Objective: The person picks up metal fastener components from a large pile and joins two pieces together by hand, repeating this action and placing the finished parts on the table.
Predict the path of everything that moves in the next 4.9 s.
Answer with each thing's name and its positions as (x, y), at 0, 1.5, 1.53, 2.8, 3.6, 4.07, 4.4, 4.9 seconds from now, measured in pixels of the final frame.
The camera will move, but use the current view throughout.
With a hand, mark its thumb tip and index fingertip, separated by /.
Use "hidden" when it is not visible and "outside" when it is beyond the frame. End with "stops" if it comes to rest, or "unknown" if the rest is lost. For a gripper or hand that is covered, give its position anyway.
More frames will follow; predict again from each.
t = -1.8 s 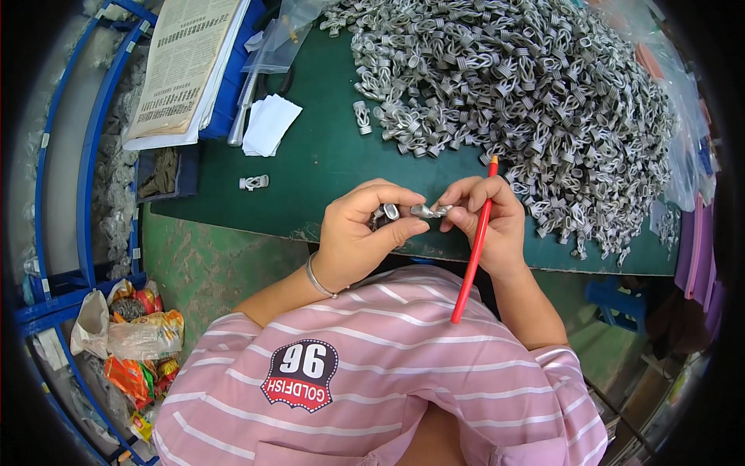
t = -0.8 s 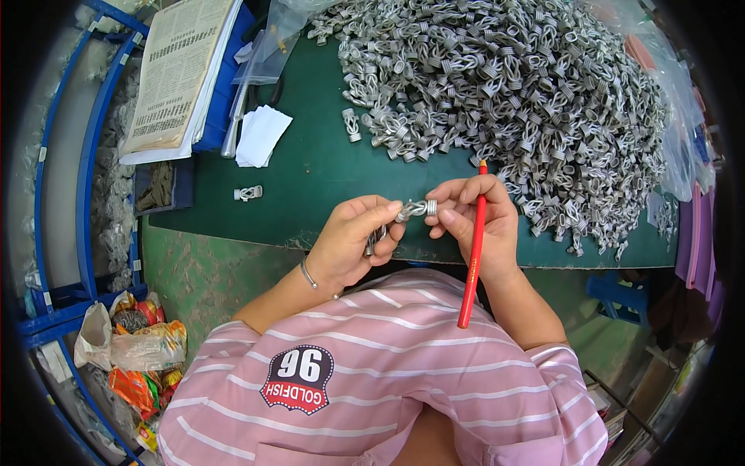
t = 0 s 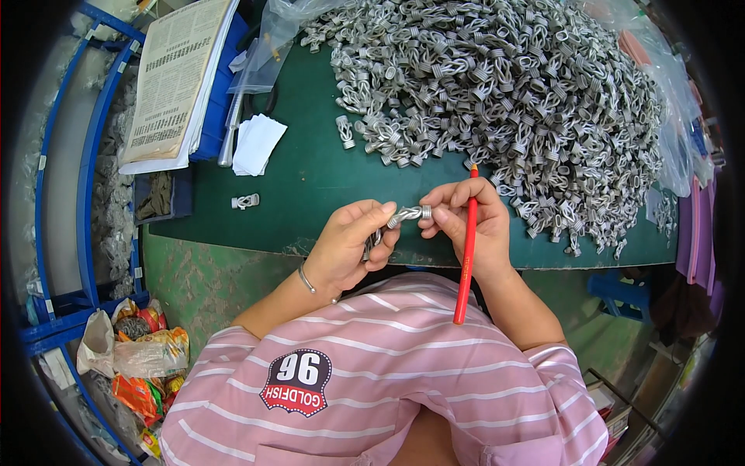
red pencil: (469, 247) (455, 248) (455, 248) (481, 253) (500, 244) (493, 254) (494, 250) (486, 260)
silver knot-shaped metal fastener: (409, 214) (423, 219) (422, 220) (401, 221) (404, 223) (341, 92) hidden hidden
small bunch of silver metal fasteners: (371, 241) (381, 226) (381, 229) hidden hidden (297, 134) (316, 137) (335, 140)
silver knot-shaped metal fastener: (346, 132) (346, 132) (346, 132) (346, 132) (346, 132) (346, 132) (346, 132) (356, 148)
left hand: (388, 203)/(390, 222) (410, 227)/(410, 220) (410, 227)/(408, 219) (392, 228)/(400, 221) (392, 229)/(402, 223) (328, 101)/(327, 87) outside (355, 150)/(345, 134)
right hand: (438, 210)/(453, 201) (426, 228)/(460, 212) (426, 229)/(459, 213) (462, 207)/(458, 186) (448, 222)/(449, 227) (453, 220)/(452, 210) stops

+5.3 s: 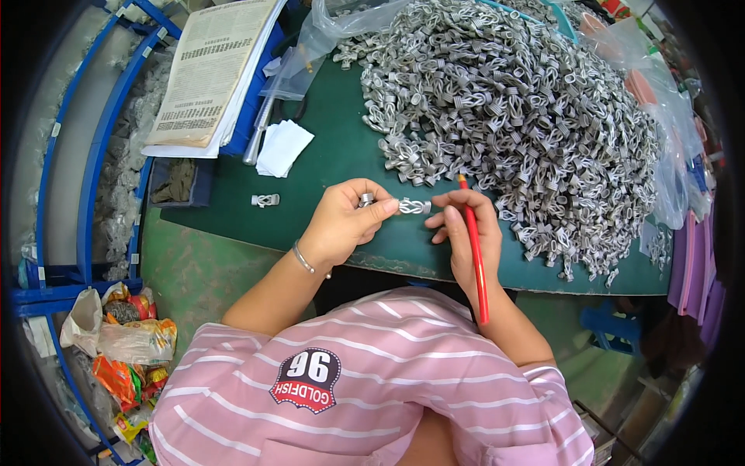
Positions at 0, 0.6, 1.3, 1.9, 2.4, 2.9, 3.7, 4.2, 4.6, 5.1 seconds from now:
red pencil: (476, 250) (480, 267) (477, 252) (499, 246) (493, 274) (448, 253) (446, 254) (497, 282) (489, 293) (478, 306)
small bunch of silver metal fasteners: (365, 202) (379, 223) (382, 221) (385, 219) (385, 230) (353, 307) hidden hidden hidden hidden
silver knot-shaped metal fastener: (413, 206) (430, 225) hidden hidden hidden hidden hidden hidden hidden hidden
silver knot-shaped metal fastener: hidden hidden hidden hidden hidden (410, 215) (409, 219) (441, 248) (432, 270) (434, 268)
left hand: (392, 206)/(390, 206) (411, 233)/(414, 216) (408, 169)/(407, 154) (416, 231)/(412, 213) (420, 238)/(427, 220) (371, 292)/(385, 293) (454, 249)/(464, 231) (423, 302)/(434, 279) (416, 277)/(415, 261) (414, 264)/(423, 250)
right hand: (448, 211)/(448, 198) (437, 240)/(470, 227) (452, 210)/(462, 204) (456, 215)/(467, 211) (443, 255)/(485, 234) (432, 228)/(437, 221) (425, 225)/(437, 216) (455, 258)/(482, 241) (445, 278)/(471, 263) (440, 278)/(468, 275)

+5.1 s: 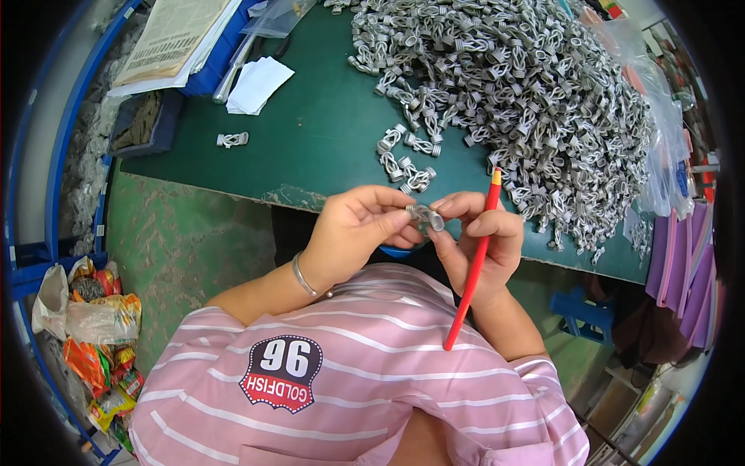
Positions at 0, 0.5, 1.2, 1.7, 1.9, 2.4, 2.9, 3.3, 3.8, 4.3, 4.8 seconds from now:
red pencil: (477, 262) (463, 223) (473, 255) (447, 217) (448, 221) (456, 236) (436, 211) (460, 222) (463, 229) (417, 184) (479, 207)
silver knot-shaped metal fastener: (425, 218) (367, 205) (372, 206) hidden hidden hidden hidden hidden hidden hidden hidden
silver knot-shaped metal fastener: (419, 181) (428, 184) (427, 206) (352, 222) (360, 220) hidden hidden hidden hidden hidden hidden
silver knot-shaped metal fastener: (410, 169) (410, 169) (410, 169) (410, 169) (425, 168) (424, 201) (330, 207) hidden hidden hidden hidden
silver knot-shaped metal fastener: (391, 167) (391, 167) (391, 167) (391, 167) (391, 167) (391, 167) (391, 167) (402, 176) (418, 181) (333, 203) hidden
silver knot-shaped metal fastener: (423, 144) (423, 144) (423, 144) (423, 144) (423, 144) (423, 144) (423, 144) (423, 144) (423, 144) (418, 154) (412, 165)
left hand: (401, 213)/(410, 199) (402, 211)/(399, 192) (405, 202)/(412, 197) (375, 179)/(384, 180) (379, 178)/(385, 172) (414, 212)/(418, 191) (341, 150)/(355, 152) (380, 179)/(379, 162) (395, 187)/(405, 173) (348, 145)/(354, 154) (395, 176)/(389, 151)
right hand: (432, 229)/(468, 223) (438, 195)/(455, 184) (430, 229)/(474, 221) (432, 186)/(450, 177) (437, 183)/(450, 179) (429, 212)/(456, 202) (418, 180)/(435, 171) (424, 176)/(440, 174) (430, 198)/(464, 186) (411, 160)/(422, 146) (438, 165)/(454, 159)

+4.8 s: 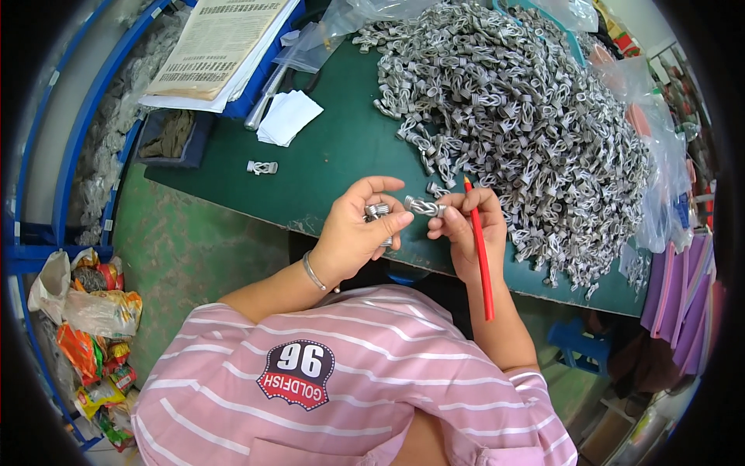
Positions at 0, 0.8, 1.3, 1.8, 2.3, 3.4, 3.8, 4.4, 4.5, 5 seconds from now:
red pencil: (481, 248) (465, 284) (454, 230) (498, 260) (468, 272) (478, 260) (464, 219) (446, 233) (447, 238) (452, 238)
silver knot-shaped metal fastener: (425, 207) (431, 232) hidden hidden hidden hidden hidden hidden hidden hidden
silver knot-shaped metal fastener: (438, 190) (438, 190) (442, 193) (457, 221) (438, 227) (395, 218) (371, 210) hidden hidden hidden
silver knot-shaped metal fastener: hidden hidden hidden hidden hidden (434, 219) (406, 200) (384, 215) hidden hidden
left hand: (409, 217)/(405, 193) (412, 226)/(426, 216) (397, 232)/(406, 234) (406, 279)/(413, 265) (416, 215)/(432, 218) (430, 227)/(432, 203) (391, 192)/(406, 183) (388, 184)/(403, 180) (397, 187)/(405, 191) (399, 187)/(405, 196)
right hand: (447, 209)/(462, 204) (439, 245)/(473, 245) (454, 206)/(465, 200) (474, 219)/(488, 215) (444, 243)/(472, 246) (448, 225)/(464, 218) (443, 181)/(454, 175) (450, 209)/(449, 204) (450, 213)/(449, 208) (445, 214)/(452, 209)

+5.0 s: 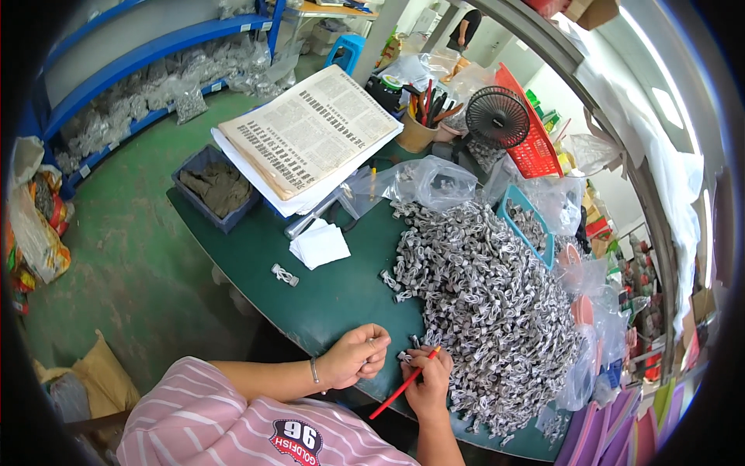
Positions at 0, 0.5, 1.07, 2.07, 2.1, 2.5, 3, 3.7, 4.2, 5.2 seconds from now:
red pencil: (406, 384) (402, 386) (424, 405) (434, 412) (432, 410) (421, 400) (534, 391) (410, 389) (402, 391) (420, 413)
silver knot-shaped metal fastener: hidden hidden (405, 375) (398, 360) (400, 361) (397, 356) hidden hidden hidden hidden
silver knot-shaped metal fastener: hidden hidden hidden (414, 365) (414, 365) (414, 365) (414, 365) (414, 365) (408, 363) (414, 383)
left hand: (385, 338)/(386, 346) (394, 353)/(397, 352) (399, 379)/(404, 365) (391, 350)/(397, 344) (391, 349)/(397, 344) (388, 344)/(396, 344) (386, 351)/(392, 344) (390, 359)/(392, 356) (393, 371)/(399, 358) (397, 377)/(402, 371)
right hand: (406, 365)/(415, 364) (406, 367)/(409, 368) (424, 370)/(428, 368) (437, 381)/(449, 387) (434, 380)/(446, 385) (408, 378)/(431, 379) (551, 367)/(560, 380) (407, 380)/(425, 378) (401, 376)/(416, 378) (410, 392)/(439, 396)

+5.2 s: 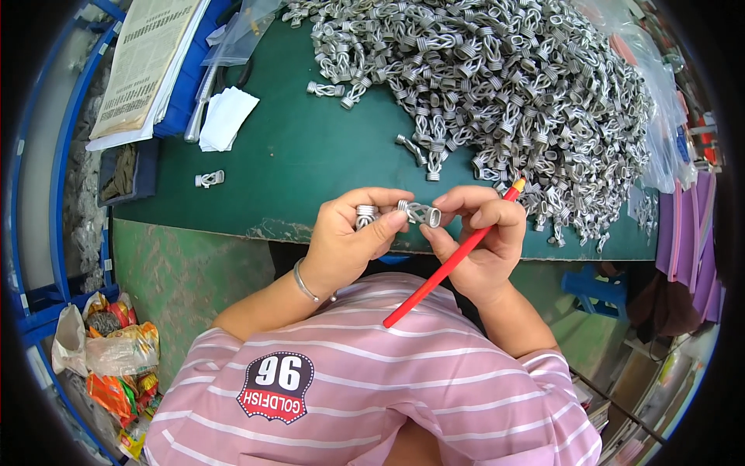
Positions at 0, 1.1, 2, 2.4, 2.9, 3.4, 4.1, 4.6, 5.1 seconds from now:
red pencil: (456, 256) (466, 252) (424, 196) (452, 243) (454, 252) (418, 181) (491, 252) (469, 255) (453, 258)
silver knot-shaped metal fastener: (419, 213) (379, 208) (369, 200) (364, 197) (364, 202) hidden hidden hidden hidden
silver knot-shaped metal fastener: (434, 164) (412, 201) hidden hidden hidden hidden hidden hidden hidden
silver knot-shaped metal fastener: (411, 149) (411, 149) (414, 149) (406, 194) (418, 204) (336, 241) hidden hidden hidden
silver knot-shaped metal fastener: hidden hidden hidden hidden hidden hidden (445, 194) (428, 209) (396, 228)
left hand: (400, 212)/(408, 197) (410, 211)/(407, 191) (355, 175)/(363, 181) (391, 205)/(388, 184) (397, 212)/(396, 191) (335, 213)/(351, 208) (411, 179)/(426, 167) (399, 242)/(403, 226) (387, 191)/(407, 199)
right hand: (428, 228)/(474, 218) (432, 205)/(452, 204) (421, 169)/(442, 164) (426, 198)/(454, 200) (427, 218)/(470, 212) (421, 153)/(432, 144) (474, 189)/(490, 195) (448, 219)/(479, 214) (444, 213)/(469, 225)

